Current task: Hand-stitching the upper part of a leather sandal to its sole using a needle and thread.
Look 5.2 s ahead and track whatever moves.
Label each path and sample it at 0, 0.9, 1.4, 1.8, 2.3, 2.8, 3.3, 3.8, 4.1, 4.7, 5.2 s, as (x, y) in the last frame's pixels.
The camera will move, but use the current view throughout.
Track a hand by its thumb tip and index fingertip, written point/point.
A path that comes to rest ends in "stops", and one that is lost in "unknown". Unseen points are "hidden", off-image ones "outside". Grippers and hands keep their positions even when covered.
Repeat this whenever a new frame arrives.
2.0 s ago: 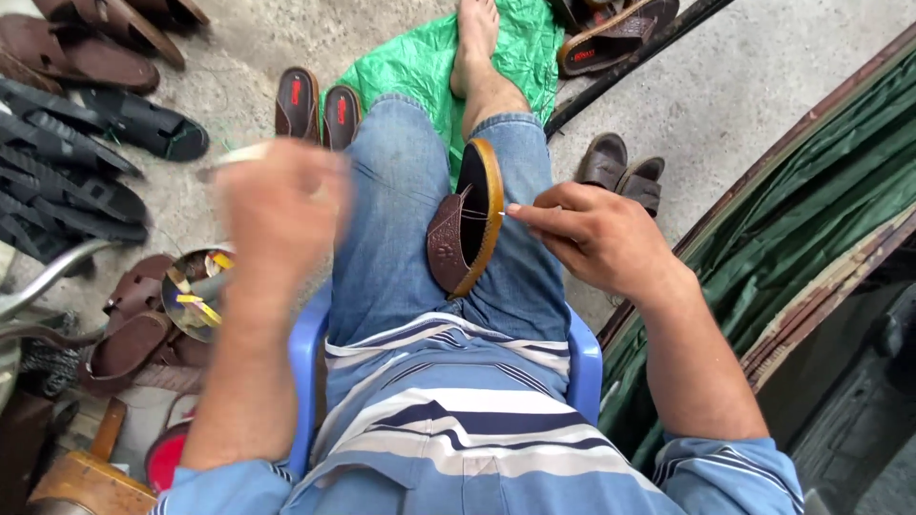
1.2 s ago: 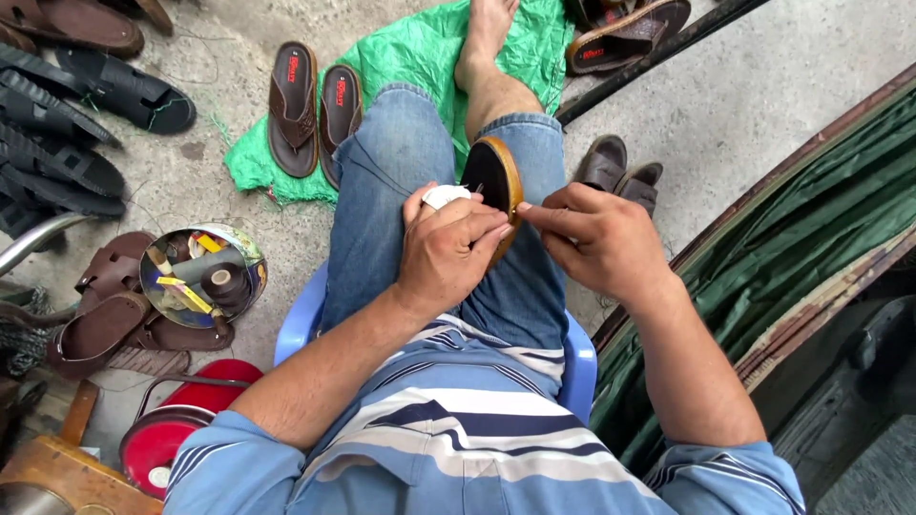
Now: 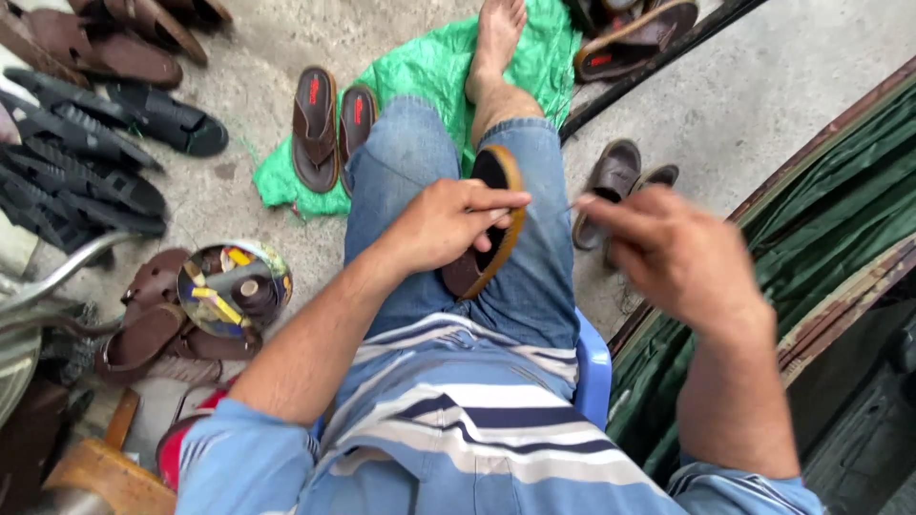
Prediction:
brown leather sandal with tan sole edge: (488, 225) (468, 232) (480, 226) (477, 231) (474, 227) (476, 228) (482, 202) (472, 221) stops
stitching awl with brass handle: (587, 209) (548, 206) (552, 223) (560, 226) (538, 210) (516, 219) (516, 208) (513, 212) (517, 213) (565, 221) (563, 218)
thin stitching thread: (544, 209) (507, 218) (487, 222) (492, 225) (485, 225) (477, 224) (468, 193) (476, 225) (482, 214) (519, 208) (522, 220)
left hand: (504, 214)/(528, 197) (468, 229)/(476, 195) (468, 245)/(482, 233) (472, 246)/(486, 210) (460, 220)/(469, 202) (472, 232)/(481, 209) (500, 225)/(499, 218) (454, 233)/(451, 233) (475, 201)/(489, 184) (478, 211)/(515, 192) (473, 244)/(493, 186)
right hand: (603, 235)/(584, 192) (530, 210)/(525, 195) (529, 221)/(529, 183) (518, 222)/(513, 213) (520, 229)/(515, 207) (537, 241)/(506, 219) (536, 233)/(508, 210) (526, 232)/(510, 216) (525, 233)/(511, 215) (553, 241)/(551, 197) (536, 223)/(531, 233)

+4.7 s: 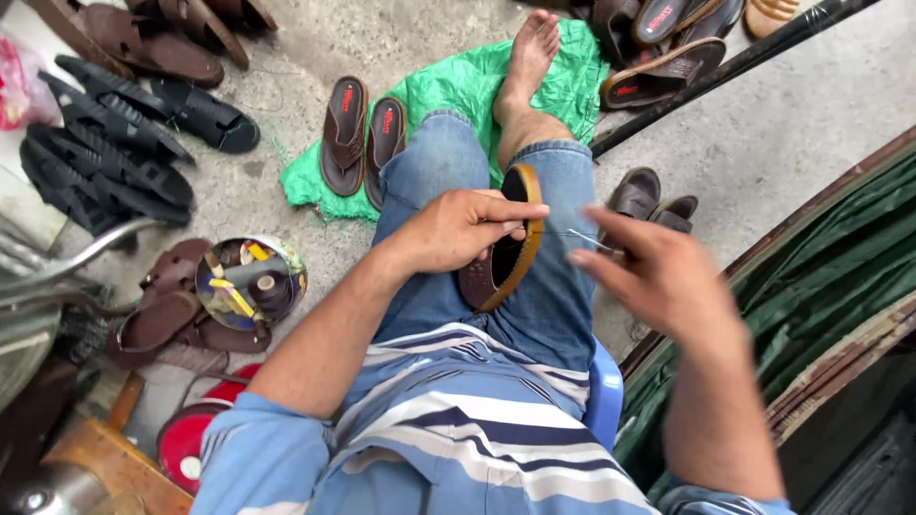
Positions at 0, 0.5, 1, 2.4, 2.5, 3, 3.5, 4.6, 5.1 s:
brown leather sandal with tan sole edge: (504, 240) (507, 239) (500, 242) (500, 242) (500, 242) (515, 241) (524, 212) (534, 224) (521, 234)
stitching awl with brass handle: (595, 242) (596, 239) (776, 214) (586, 221) (587, 228) (553, 233) (560, 220) (564, 229) (601, 228)
thin stitching thread: (551, 226) (555, 237) (510, 230) (510, 228) (509, 228) (421, 194) (420, 194) (421, 202) (558, 224)
left hand: (511, 225)/(549, 210) (503, 257)/(530, 203) (482, 219)/(490, 190) (502, 229)/(517, 212) (351, 162)/(346, 144) (525, 248)/(527, 230) (542, 240)/(545, 232) (533, 232)/(559, 204) (520, 232)/(553, 204)
right hand: (583, 261)/(583, 218) (568, 241)/(561, 251) (806, 146)/(798, 138) (575, 239)/(563, 200) (595, 248)/(571, 220) (579, 254)/(547, 234) (586, 247)/(557, 224) (573, 250)/(560, 224) (570, 233)/(570, 223)

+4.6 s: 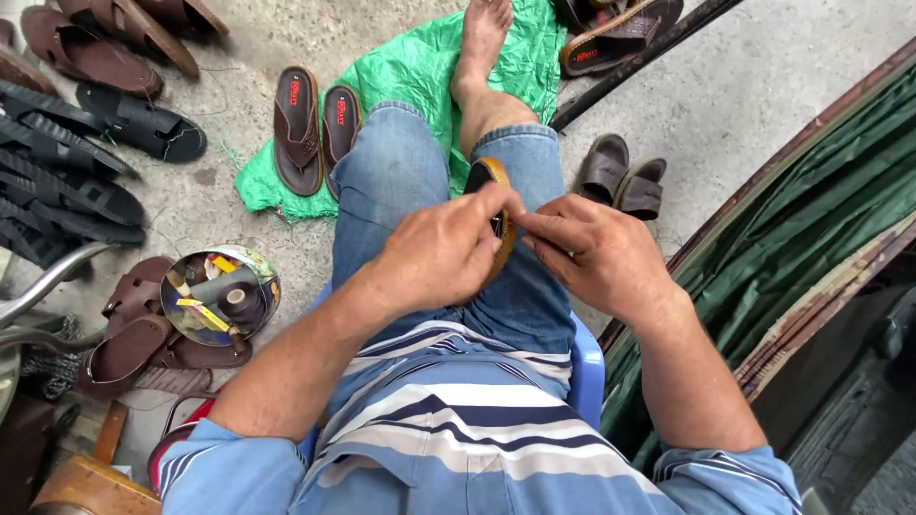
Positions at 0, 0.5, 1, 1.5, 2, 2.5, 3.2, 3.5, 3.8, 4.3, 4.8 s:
brown leather sandal with tan sole edge: (491, 222) (479, 233) (474, 238) (471, 239) (462, 246) (469, 235) (472, 243) (460, 243) (460, 243) (476, 227) (478, 217)
stitching awl with brass handle: (522, 223) (560, 218) (593, 207) (551, 235) (494, 244) (616, 197) (561, 232) (558, 190) (514, 220) (509, 210) (509, 206)
thin stitching thread: (369, 212) (516, 217) (531, 228) (515, 237) (470, 241) (474, 230) (501, 229) (467, 225) (472, 228) (362, 223) (372, 220)
left hand: (491, 229)/(514, 198) (478, 231)/(508, 198) (481, 246)/(507, 200) (483, 249)/(501, 202) (460, 243)/(455, 179) (446, 256)/(456, 246) (478, 244)/(489, 212) (382, 193)/(397, 186) (292, 192)/(308, 162) (486, 228)/(489, 221) (493, 223)/(499, 217)
right hand: (533, 244)/(517, 219) (529, 226)/(529, 215) (567, 201)/(563, 192) (520, 235)/(526, 250) (483, 245)/(475, 233) (661, 203)/(641, 123) (518, 237)/(520, 232) (559, 213)/(535, 184) (535, 240)/(508, 220) (538, 231)/(505, 212) (526, 221)/(510, 208)

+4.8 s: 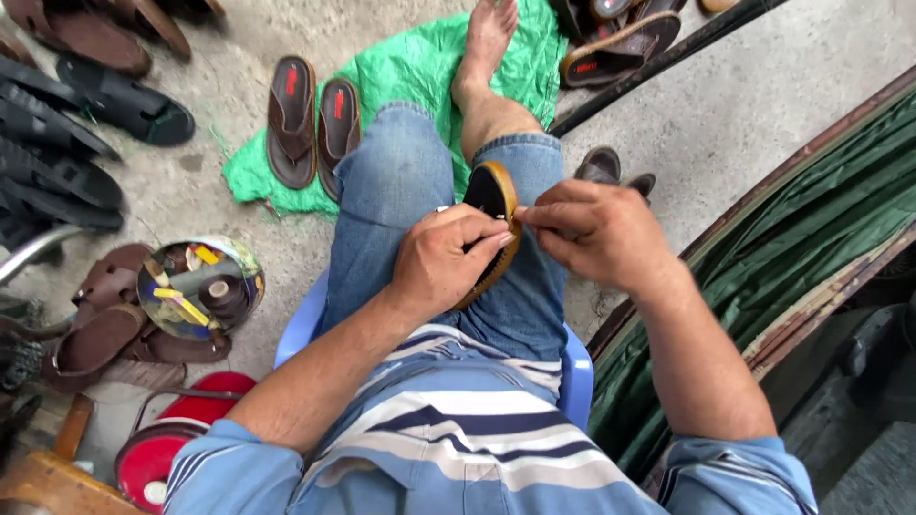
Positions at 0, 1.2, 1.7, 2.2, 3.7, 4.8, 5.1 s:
brown leather sandal with tan sole edge: (490, 226) (490, 246) (491, 256) (484, 249) (479, 257) (486, 272) (489, 274)
stitching awl with brass handle: (521, 216) (528, 224) (538, 237) (569, 240) (570, 233) (544, 299) (554, 291)
thin stitching thread: (384, 223) (494, 228) (509, 232) (525, 236) (497, 230) (467, 290) (471, 288)
left hand: (504, 233)/(510, 226) (495, 238)/(500, 192) (492, 237)/(520, 202) (486, 236)/(516, 192) (471, 237)/(488, 212) (491, 305)/(493, 261) (479, 289)/(484, 267)
right hand: (537, 232)/(522, 218) (545, 245)/(526, 231) (577, 259)/(547, 228) (545, 234)/(543, 231) (529, 238)/(527, 234) (512, 292)/(513, 286) (529, 296)/(526, 275)

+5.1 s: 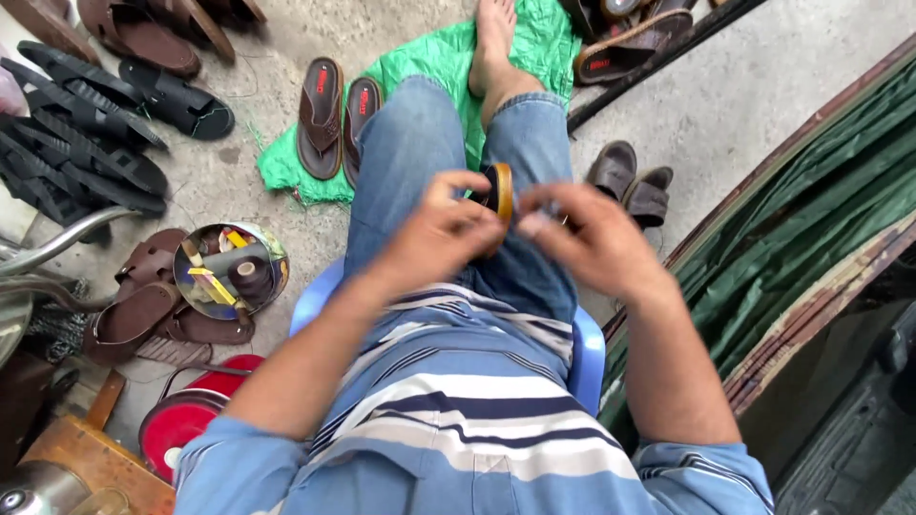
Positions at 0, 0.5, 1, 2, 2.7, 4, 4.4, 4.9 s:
stitching awl with brass handle: (552, 216) (515, 211) (513, 205) (517, 209) (541, 221) (503, 211) (559, 216) (542, 215)
thin stitching thread: (474, 224) (478, 214) (459, 232) (491, 207) (506, 211) (475, 216) (481, 209) (504, 208)
left hand: (482, 224)/(486, 201) (405, 202)/(413, 177) (492, 219)/(497, 211) (486, 201)/(503, 178) (476, 219)/(491, 170) (462, 207)/(464, 189) (455, 232)/(470, 221) (481, 216)/(493, 196)
right hand: (528, 222)/(526, 202) (533, 230)/(513, 213) (538, 229)/(511, 207) (530, 230)/(513, 209) (509, 219)/(509, 210) (506, 204)/(508, 205) (572, 179)/(580, 157) (518, 212)/(512, 204)

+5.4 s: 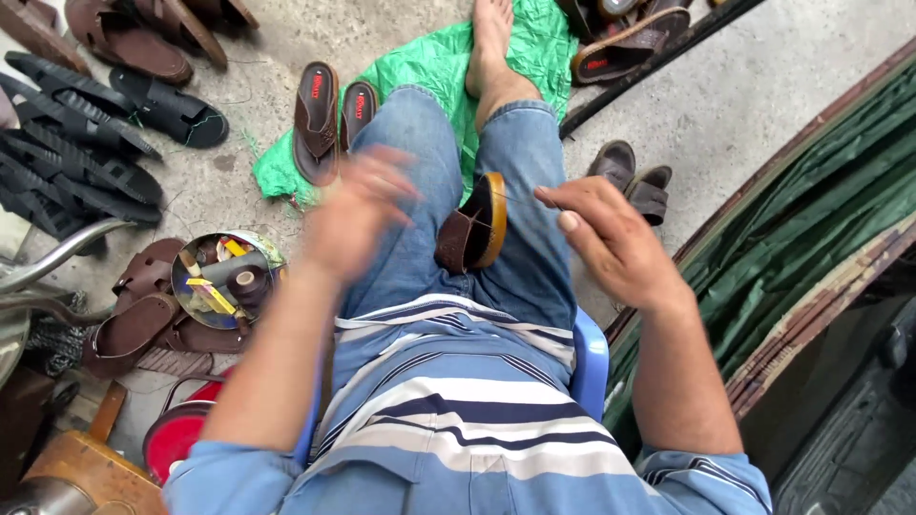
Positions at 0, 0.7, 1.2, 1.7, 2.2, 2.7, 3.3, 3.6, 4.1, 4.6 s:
brown leather sandal with tan sole edge: (474, 225) (487, 219) (488, 211) (488, 218) (494, 217) (490, 210) (480, 229) (481, 223) (487, 222) (478, 222)
stitching awl with brass handle: (554, 203) (516, 223) (519, 221) (516, 223) (521, 229) (562, 233) (565, 227) (566, 224) (552, 228) (542, 204)
thin stitching thread: (478, 222) (462, 246) (468, 247) (486, 233) (435, 231) (388, 229) (476, 225) (472, 223) (499, 222) (477, 216)
left hand: (375, 175)/(373, 159) (496, 243)/(490, 228) (503, 236)/(503, 229) (461, 245)/(458, 244) (496, 234)/(522, 213) (492, 244)/(490, 205) (462, 225)/(463, 214) (458, 253)/(470, 247) (478, 239)/(489, 218) (342, 168)/(343, 155)
right hand: (558, 226)/(539, 201) (536, 242)/(510, 222) (540, 239)/(512, 223) (531, 246)/(514, 228) (546, 251)/(524, 229) (534, 233)/(534, 228) (618, 181)/(614, 190) (575, 185)/(586, 162) (516, 228)/(514, 223) (553, 218)/(537, 200)

